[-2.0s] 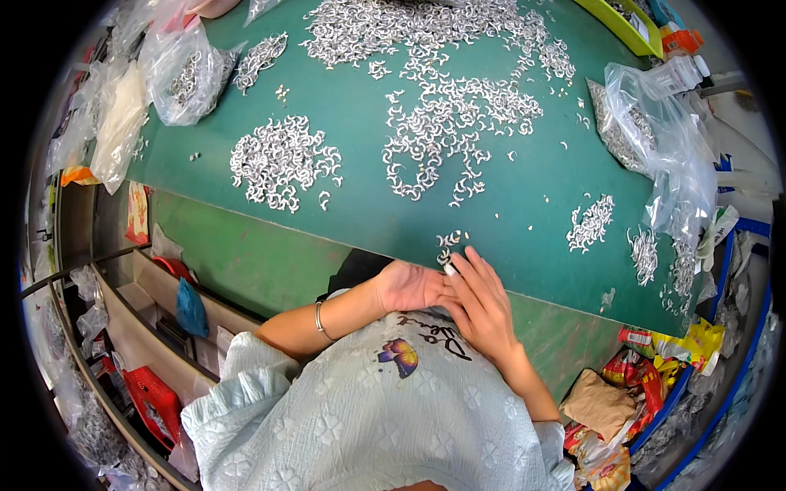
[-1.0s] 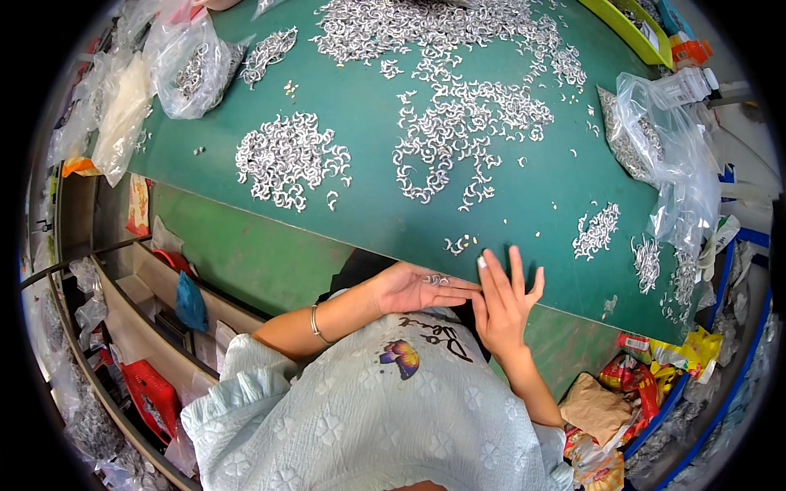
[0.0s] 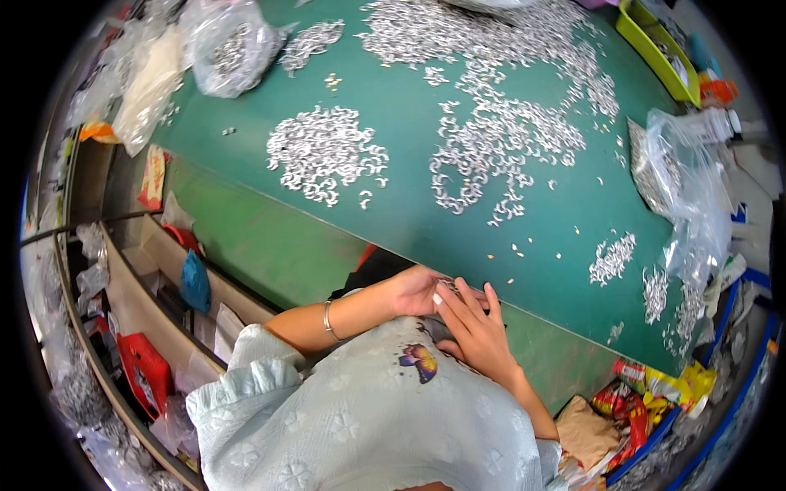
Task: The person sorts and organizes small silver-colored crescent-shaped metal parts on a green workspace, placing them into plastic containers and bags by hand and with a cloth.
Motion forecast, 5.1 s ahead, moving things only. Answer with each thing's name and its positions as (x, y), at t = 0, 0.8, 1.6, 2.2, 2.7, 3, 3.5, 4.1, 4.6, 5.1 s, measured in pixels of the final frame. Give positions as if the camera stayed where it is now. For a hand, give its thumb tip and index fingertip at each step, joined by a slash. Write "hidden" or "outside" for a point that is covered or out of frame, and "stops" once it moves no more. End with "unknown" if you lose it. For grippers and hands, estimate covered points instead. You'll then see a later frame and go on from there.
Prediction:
loose spread of silver crescent parts: (497, 145) (497, 145) (518, 133) (512, 121) (509, 120) (512, 119) (517, 126) (528, 128) (519, 128) (519, 128)
left hand: (458, 265)/(478, 278) (327, 120)/(330, 116) (470, 212)/(494, 162) (478, 170)/(490, 115) (453, 174)/(466, 126) (436, 177)/(461, 134) (477, 158)/(480, 106) (478, 155)/(509, 133) (484, 214)/(533, 205) (494, 209)/(544, 196)
right hand: (436, 341)/(440, 297) (441, 277)/(440, 247) (498, 209)/(520, 157) (488, 177)/(511, 125) (495, 166)/(518, 112) (483, 205)/(496, 140) (553, 166)/(572, 128) (537, 226)/(544, 184) (589, 264)/(591, 239) (570, 280)/(589, 248)

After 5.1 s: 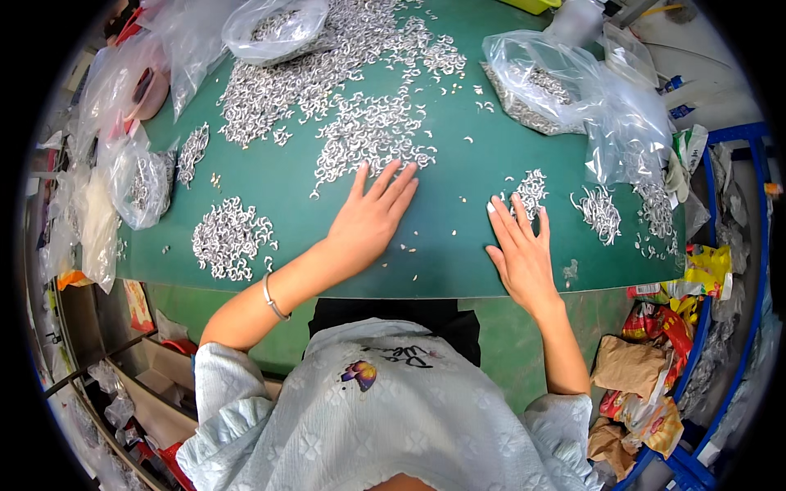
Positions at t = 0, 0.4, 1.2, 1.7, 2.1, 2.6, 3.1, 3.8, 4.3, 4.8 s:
small pile of silver metal parts: (529, 194) (519, 210) (516, 234) (496, 282) (491, 295) (485, 308) (513, 282) (502, 159) hidden hidden
left hand: (380, 220)/(418, 185) (487, 334)/(502, 329) (496, 268)/(528, 295) (489, 267)/(524, 279) (493, 282)/(518, 292) (492, 287)/(508, 297) (521, 248)/(546, 258) (501, 133)/(517, 129) (562, 59)/(557, 60) (426, 151)/(440, 138)
right hand: (493, 245)/(495, 206) (527, 197)/(523, 167) (508, 255)/(502, 206) (495, 309)/(484, 274) (483, 337)/(480, 310) (549, 311)/(544, 292) (573, 277)/(564, 253) (545, 260)/(544, 246) (540, 259)/(539, 248) (658, 130)/(662, 128)

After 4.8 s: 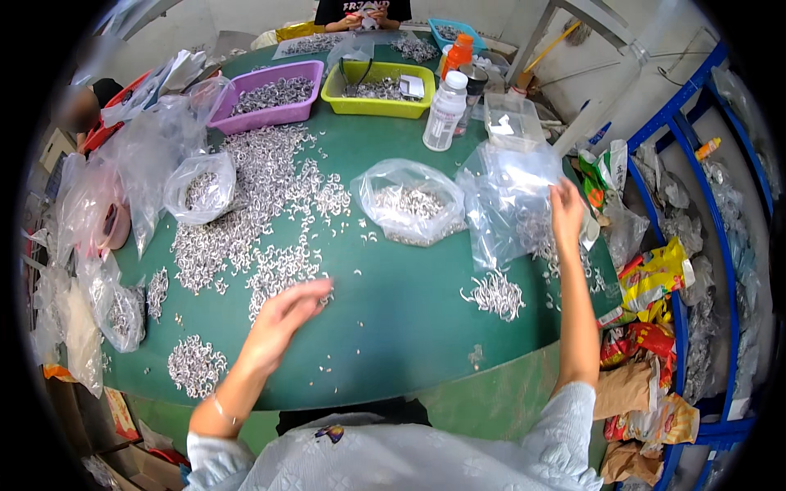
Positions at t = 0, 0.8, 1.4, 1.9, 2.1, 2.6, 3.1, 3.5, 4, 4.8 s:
clear plastic container: (513, 123) (525, 159) (461, 331) (322, 341) (282, 366) (289, 443) (324, 415) (343, 401) (344, 403) (291, 441)
grey cloth glove: (588, 226) (588, 226) (588, 226) (582, 204) (606, 183) (419, 310) (370, 305) (330, 368) (342, 426) (499, 360)
left hand: (312, 301)/(325, 285) (320, 326)/(323, 301) (432, 344)/(436, 323) (292, 377)/(295, 353) (254, 410)/(257, 384) (263, 473)/(271, 457) (301, 431)/(310, 423) (316, 414)/(326, 403) (318, 416)/(324, 405) (277, 469)/(284, 461)
right hand: (548, 187)/(554, 180) (584, 185)/(580, 186) (539, 333)/(531, 320) (579, 208)/(592, 202) (609, 193)/(623, 195) (443, 302)/(441, 269) (382, 305)/(375, 283) (355, 362)/(342, 346) (372, 395)/(351, 383) (528, 347)/(525, 314)

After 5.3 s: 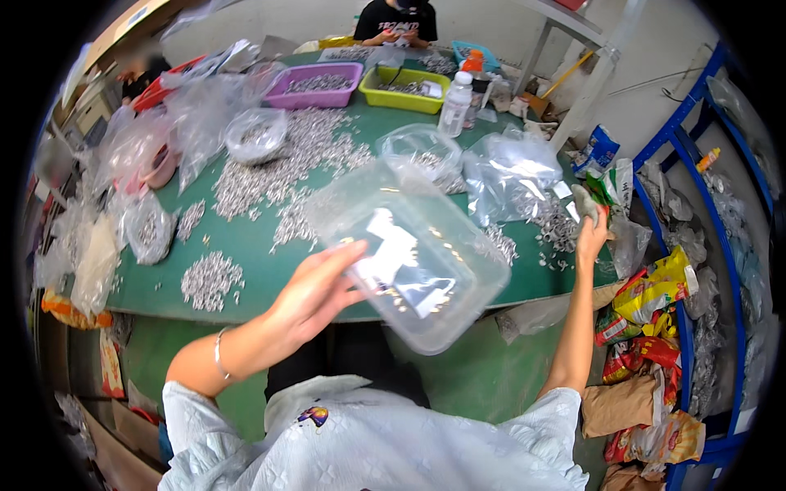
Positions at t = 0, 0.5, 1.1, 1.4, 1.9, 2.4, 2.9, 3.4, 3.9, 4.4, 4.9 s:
clear plastic container: (408, 253) (526, 149) (509, 146) (506, 126) stops
grey cloth glove: (586, 205) (561, 218) (559, 217) (560, 218) (563, 205) (545, 209) stops
round pile of silver crescent parts: (211, 281) (211, 281) (211, 281) (211, 281) (211, 281) (211, 281) (210, 273) (212, 270) (214, 262) (219, 258) (219, 238)
left hand: (359, 244)/(376, 248) (513, 123)/(507, 137) (498, 115)/(488, 116) (522, 106)/(521, 107) (213, 262)/(211, 248) (207, 285)/(187, 276) (218, 277)/(207, 264) (224, 280)/(212, 264) (232, 265)/(222, 256) (239, 257)/(231, 250) (240, 236)/(236, 228)
right hand: (589, 217)/(594, 204) (563, 241)/(569, 225) (561, 238)/(566, 225) (566, 238)/(573, 227) (561, 215)/(569, 200) (284, 317)/(273, 262) (233, 309)/(225, 251) (224, 275)/(226, 256) (232, 254)/(231, 254) (240, 251)/(237, 250) (242, 231)/(239, 229)

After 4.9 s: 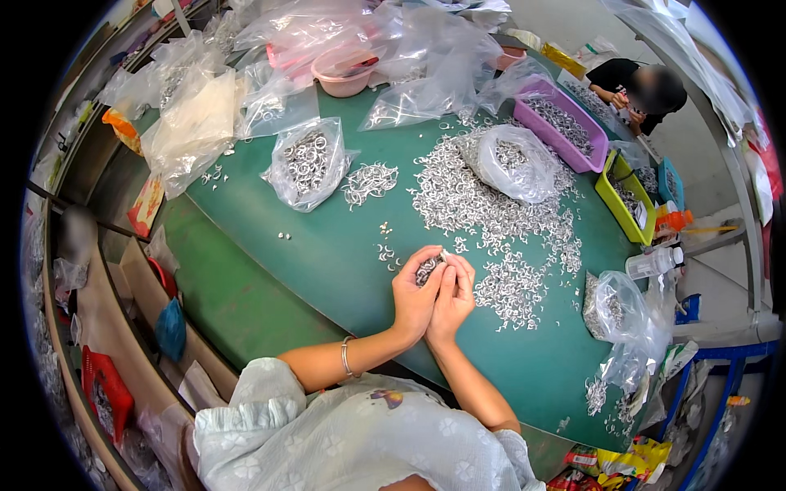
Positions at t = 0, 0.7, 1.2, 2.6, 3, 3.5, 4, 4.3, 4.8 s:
round pile of silver crescent parts: (429, 270) (527, 150) hidden hidden hidden hidden hidden hidden hidden
handful of silver crescent parts: (388, 257) (388, 257) (388, 257) (388, 257) (406, 303) (404, 317) (402, 323) (405, 328) (408, 329)
left hand: (441, 267)/(440, 252) (527, 140)/(527, 138) (492, 116)/(505, 125) (385, 264)/(398, 249) (378, 278)/(395, 256) (386, 316)/(395, 294) (385, 313)/(392, 303) (389, 311)/(397, 302) (392, 314)/(396, 307)
right hand: (450, 268)/(443, 257) (537, 143)/(530, 135) (531, 143)/(527, 140) (436, 291)/(430, 271) (425, 285)/(421, 261) (421, 316)/(415, 291) (414, 325)/(415, 304) (414, 329)/(415, 308) (417, 332)/(421, 302)

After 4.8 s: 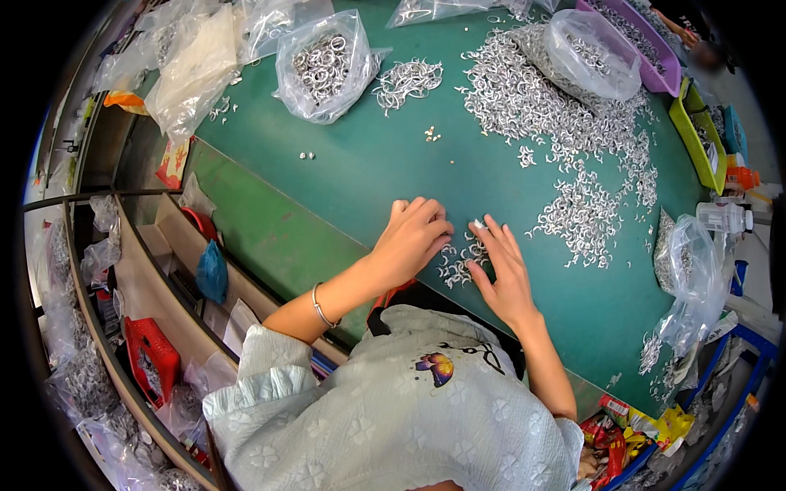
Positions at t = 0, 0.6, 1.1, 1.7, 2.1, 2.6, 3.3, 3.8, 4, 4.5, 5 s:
clear plastic container: (728, 253) (728, 253) (728, 253) (728, 253) (728, 253) (728, 253) (715, 261) (723, 280) (725, 308) (584, 269) (356, 235)
handful of silver crescent parts: (462, 261) (462, 265) (458, 277) (437, 293) (411, 308) hidden hidden hidden hidden hidden hidden
left hand: (442, 240)/(447, 233) (429, 265)/(448, 231) (425, 293)/(448, 309) (443, 271)/(456, 288) (432, 288)/(440, 301) (600, 32)/(598, 39) (529, 93)/(536, 89) (528, 252)/(539, 235) (584, 311)/(594, 263) (555, 320)/(566, 303) (312, 291)/(326, 271)
right hand: (471, 263)/(478, 227) (473, 280)/(481, 237) (452, 286)/(447, 250) (426, 345)/(416, 322) (501, 299)/(497, 276) (573, 286)/(571, 273) (722, 290)/(718, 304) (724, 326)/(718, 330) (725, 364)/(726, 358) (662, 332)/(668, 309) (686, 300)/(698, 307)

